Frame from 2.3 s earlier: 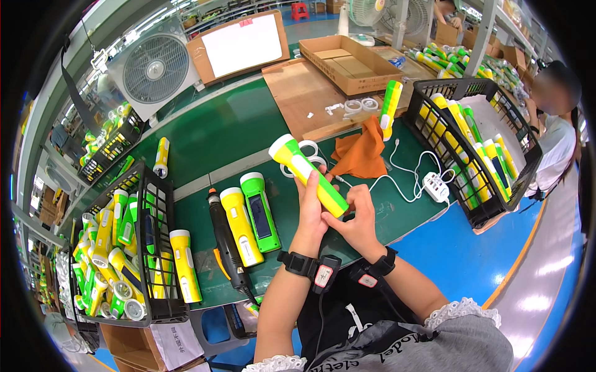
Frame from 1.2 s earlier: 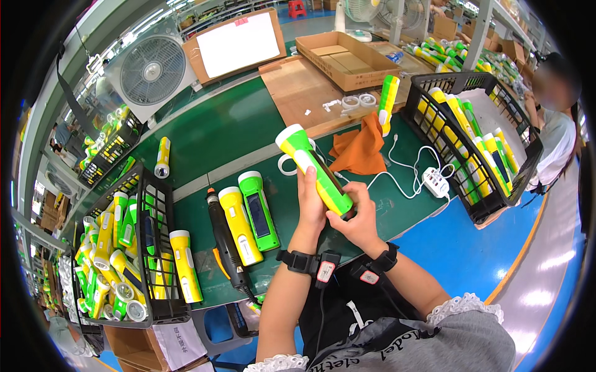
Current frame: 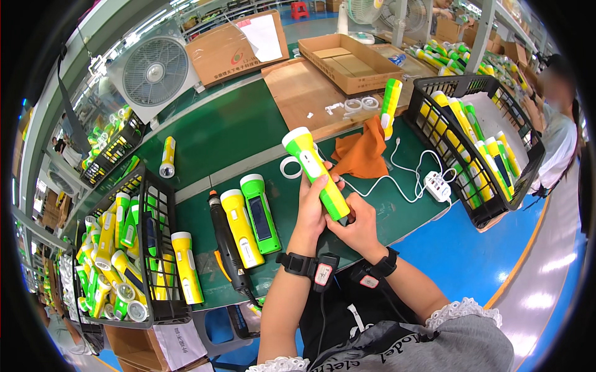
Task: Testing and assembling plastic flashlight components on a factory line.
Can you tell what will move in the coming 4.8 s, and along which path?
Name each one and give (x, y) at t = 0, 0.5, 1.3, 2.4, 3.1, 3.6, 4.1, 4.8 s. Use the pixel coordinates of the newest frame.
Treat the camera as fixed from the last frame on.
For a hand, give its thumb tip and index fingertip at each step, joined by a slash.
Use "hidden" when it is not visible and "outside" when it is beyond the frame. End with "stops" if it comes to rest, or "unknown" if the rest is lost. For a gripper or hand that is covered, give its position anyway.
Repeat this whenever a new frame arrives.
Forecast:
green and yellow flashlight: (317, 175) (313, 175) (315, 177) (475, 119) stops
green and yellow flashlight: (169, 156) (169, 156) (169, 156) (169, 155) (283, 184) (329, 214) (319, 201) (310, 205)
left hand: (327, 177)/(324, 162) (322, 191)/(319, 161) (305, 176)/(322, 167) (171, 178)/(160, 162) (294, 122)/(277, 94) (328, 178)/(321, 175) (322, 180)/(317, 178) (299, 173)/(306, 173)
right hand: (328, 217)/(348, 213) (328, 219)/(347, 214) (329, 224)/(343, 208) (477, 121)/(479, 118) (324, 211)/(320, 133) (333, 224)/(336, 196) (326, 225)/(332, 212) (341, 243)/(331, 202)

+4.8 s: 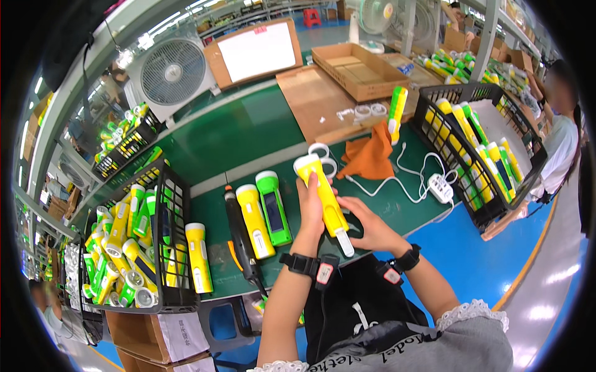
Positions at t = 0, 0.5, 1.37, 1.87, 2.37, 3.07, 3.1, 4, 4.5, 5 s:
green and yellow flashlight: (322, 195) (321, 191) (331, 190) (334, 195) (334, 198) (336, 200) (336, 200) (334, 193) (301, 196) (310, 189)
white charging cable: (394, 180) (394, 180) (399, 180) (400, 185) (401, 187) (399, 191) (399, 191) (399, 191) (393, 184) (393, 184)
left hand: (312, 173)/(318, 174) (314, 174)/(312, 166) (323, 182)/(324, 171) (319, 180)/(333, 181) (321, 179)/(334, 182) (332, 184)/(336, 182) (331, 184)/(336, 181) (343, 188)/(332, 178) (287, 188)/(299, 164) (311, 194)/(318, 176)
right hand: (348, 240)/(340, 200) (352, 247)/(344, 195) (354, 177)/(353, 171) (345, 186)/(342, 180) (351, 183)/(345, 180) (351, 184)/(348, 184) (351, 183)/(348, 183) (348, 183)/(345, 179) (354, 192)/(357, 186) (316, 233)/(340, 225)

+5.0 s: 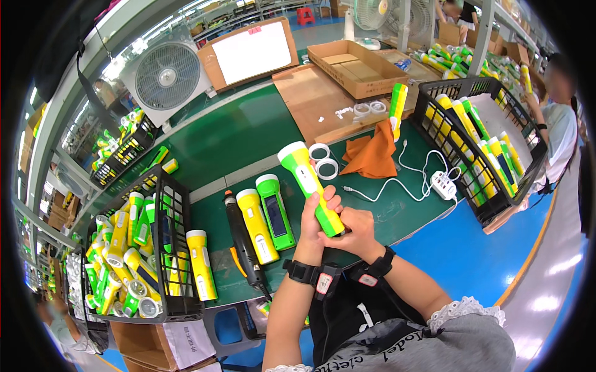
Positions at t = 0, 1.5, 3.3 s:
left hand: (313, 193)/(319, 174) (302, 183)/(303, 164) (318, 184)/(326, 173)
right hand: (320, 233)/(343, 224) (325, 219)/(344, 198) (325, 225)/(343, 219)

